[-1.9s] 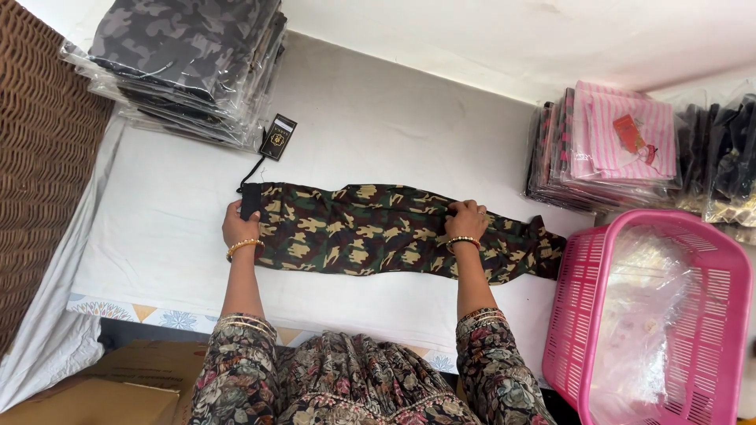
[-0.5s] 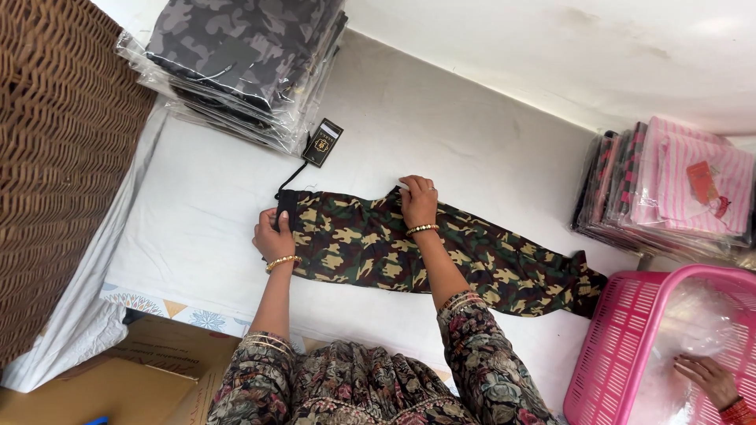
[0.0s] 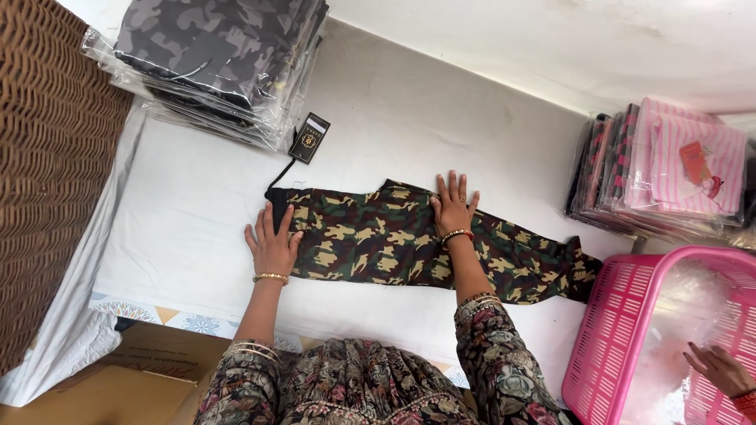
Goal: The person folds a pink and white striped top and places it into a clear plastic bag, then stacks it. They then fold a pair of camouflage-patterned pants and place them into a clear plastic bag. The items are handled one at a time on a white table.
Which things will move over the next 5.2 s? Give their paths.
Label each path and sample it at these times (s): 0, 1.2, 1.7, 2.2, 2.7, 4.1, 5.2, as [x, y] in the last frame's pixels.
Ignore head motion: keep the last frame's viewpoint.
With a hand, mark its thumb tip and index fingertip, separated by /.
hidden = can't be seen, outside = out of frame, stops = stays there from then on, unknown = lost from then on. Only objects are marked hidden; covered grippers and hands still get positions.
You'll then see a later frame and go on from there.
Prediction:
camouflage pants with tag: [419, 240] [377, 241] [377, 245] [370, 243] [376, 243] [385, 244] [369, 244]
left hand: [300, 232]/[290, 207] [234, 216]/[213, 210] [404, 231]/[412, 229] [434, 215]/[433, 212] [437, 217]/[430, 211] [380, 232]/[385, 210] [425, 254]/[427, 247]
right hand: [432, 197]/[436, 174] [413, 289]/[421, 264] [547, 281]/[566, 273] [559, 292]/[566, 298] [566, 289]/[587, 285] [497, 263]/[518, 245] [485, 272]/[492, 263]

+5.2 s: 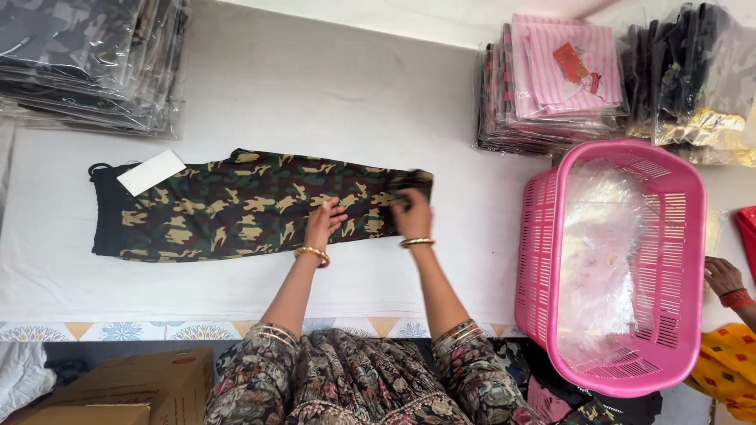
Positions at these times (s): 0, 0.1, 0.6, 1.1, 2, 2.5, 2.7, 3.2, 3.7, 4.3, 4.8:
camouflage pants with tag: [266, 205] [252, 206] [233, 210] [254, 208] [341, 216] [344, 214] [346, 215] [340, 213] [340, 213] [332, 211] [298, 215]
left hand: [330, 202]/[337, 198] [306, 191]/[326, 192] [260, 216]/[250, 205] [286, 217]/[279, 210] [243, 238]/[225, 214] [236, 237]/[221, 247] [233, 244]/[216, 256] [315, 244]/[306, 218] [367, 221]/[361, 195] [353, 218]/[355, 211] [278, 206]/[274, 196]
right hand: [393, 203]/[398, 193] [333, 231]/[341, 210] [373, 203]/[381, 199] [376, 207]/[378, 203] [386, 215]/[401, 190] [388, 213]/[402, 189] [388, 214]/[403, 190] [361, 226]/[373, 201] [431, 223]/[448, 206] [421, 215]/[431, 206] [332, 239]/[336, 218]

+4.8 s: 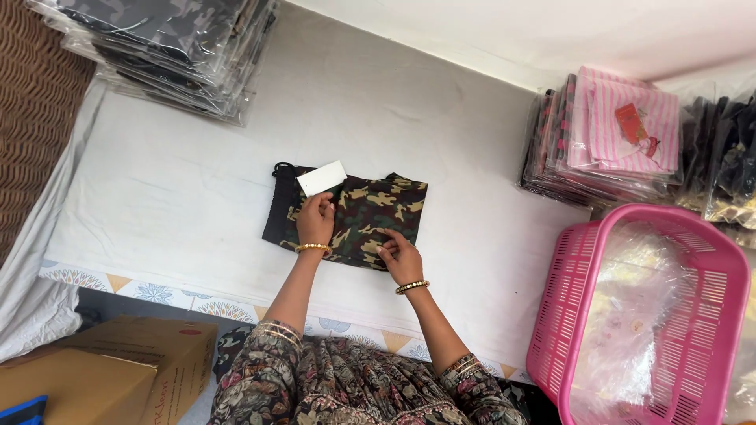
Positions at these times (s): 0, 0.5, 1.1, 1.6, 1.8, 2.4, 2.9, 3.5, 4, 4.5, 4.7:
camouflage pants with tag: [347, 220] [351, 220] [349, 220] [357, 219] [379, 225] [388, 229] [388, 231] [386, 231] [389, 230] [392, 226] [397, 227]
left hand: [333, 207]/[331, 197] [262, 158]/[244, 145] [344, 235]/[340, 214] [410, 245]/[411, 225] [424, 258]/[428, 243] [407, 244]/[394, 229] [410, 247]/[396, 228] [427, 250]/[414, 228] [439, 254]/[429, 229] [430, 248]/[422, 230] [424, 249]/[422, 244]
right hand: [377, 249]/[385, 230] [335, 258]/[341, 225] [364, 231]/[377, 226] [408, 233]/[412, 221] [481, 240]/[484, 237] [489, 244]/[513, 235] [506, 240]/[498, 230] [471, 279]/[470, 258] [512, 287]/[513, 267] [515, 256]/[538, 252] [492, 254]/[503, 251]

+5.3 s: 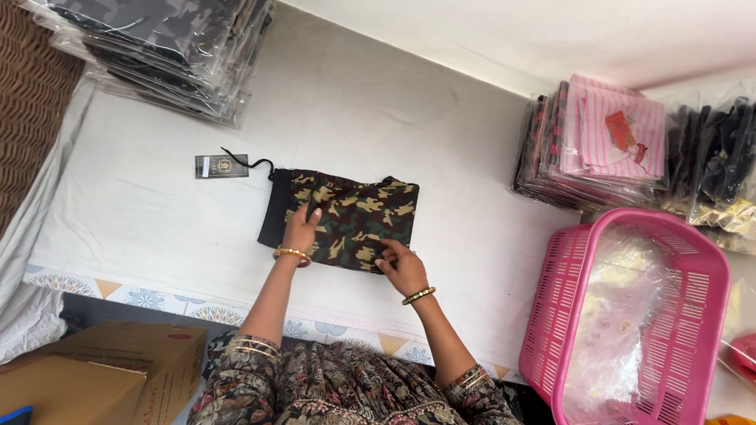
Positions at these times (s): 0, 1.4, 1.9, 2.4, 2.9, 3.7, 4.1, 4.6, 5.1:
camouflage pants with tag: [343, 221] [406, 218] [401, 225] stops
left hand: [320, 209]/[317, 202] [361, 216]/[350, 195] [302, 178]/[263, 160] [306, 184]/[281, 168] [412, 245]/[392, 205] [365, 220]/[377, 197] [357, 229]/[375, 215] [367, 220]/[379, 206] [363, 221]/[379, 197]
right hand: [375, 263]/[381, 241] [455, 246]/[457, 227] [407, 247]/[418, 224] [401, 264]/[404, 241] [422, 231]/[421, 219] [405, 235]/[405, 230] [386, 248]/[392, 220] [391, 253]/[399, 223] [394, 245]/[396, 220]

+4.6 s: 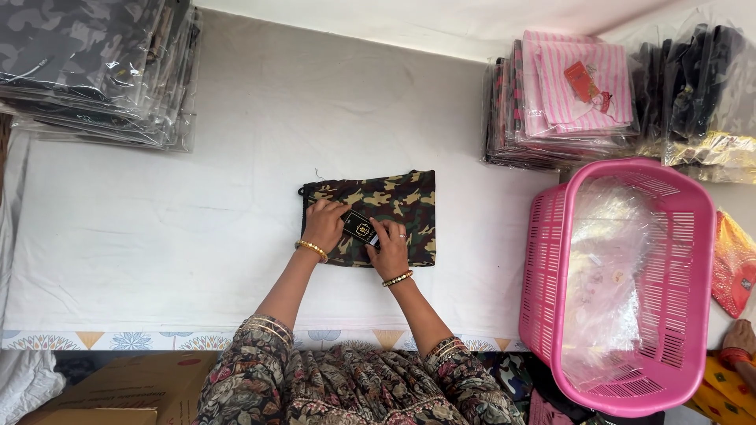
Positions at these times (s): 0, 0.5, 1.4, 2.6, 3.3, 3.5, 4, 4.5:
left hand: [340, 220]/[349, 203] [336, 222]/[348, 195] [334, 194]/[332, 169] [313, 242]/[320, 260] [310, 239]/[316, 249] stops
right hand: [369, 248]/[371, 218] [372, 240]/[368, 214] [426, 247]/[461, 229] [546, 336]/[552, 331] [732, 325]/[724, 300] [722, 325]/[709, 297] [717, 291]/[695, 273] [569, 241]/[615, 222]

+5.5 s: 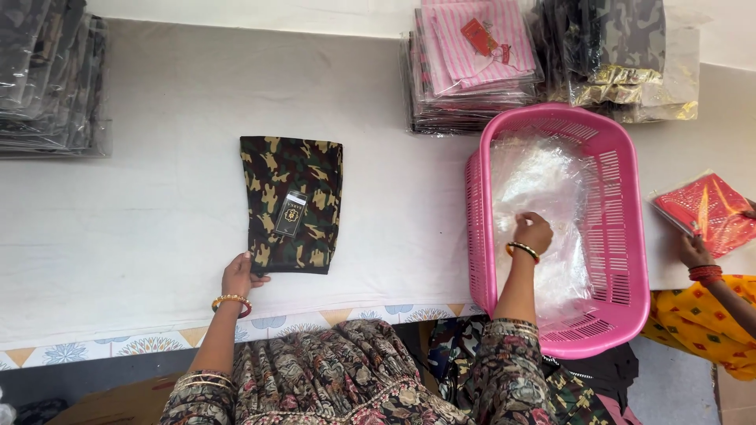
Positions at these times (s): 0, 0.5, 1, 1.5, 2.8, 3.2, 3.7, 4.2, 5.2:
camouflage pants with tag: [292, 204] [284, 208] [284, 208] [284, 208] [292, 204] [294, 204] [286, 184] [298, 199] [399, 211]
clear plastic bag: hidden [378, 121] [217, 183] [235, 180] [254, 161] [254, 161] [254, 161] [244, 154] [259, 178]
clear plastic bag: hidden [369, 121] [215, 183] [238, 184] [84, 263] stops
left hand: [247, 251]/[255, 254] [223, 252]/[235, 253] [165, 223]/[201, 218] [171, 205]/[205, 213] [214, 247]/[205, 234] [283, 246]/[269, 243] [319, 250]/[291, 220] [241, 246]/[247, 226] [279, 235]/[290, 222]
right hand: [519, 218]/[524, 217] [392, 194]/[392, 188] [299, 204]/[287, 197] [312, 204]/[320, 186] [335, 218]/[347, 207] [323, 226]/[331, 215] [295, 227]/[315, 205] [317, 237]/[332, 206] [409, 249]/[428, 214]

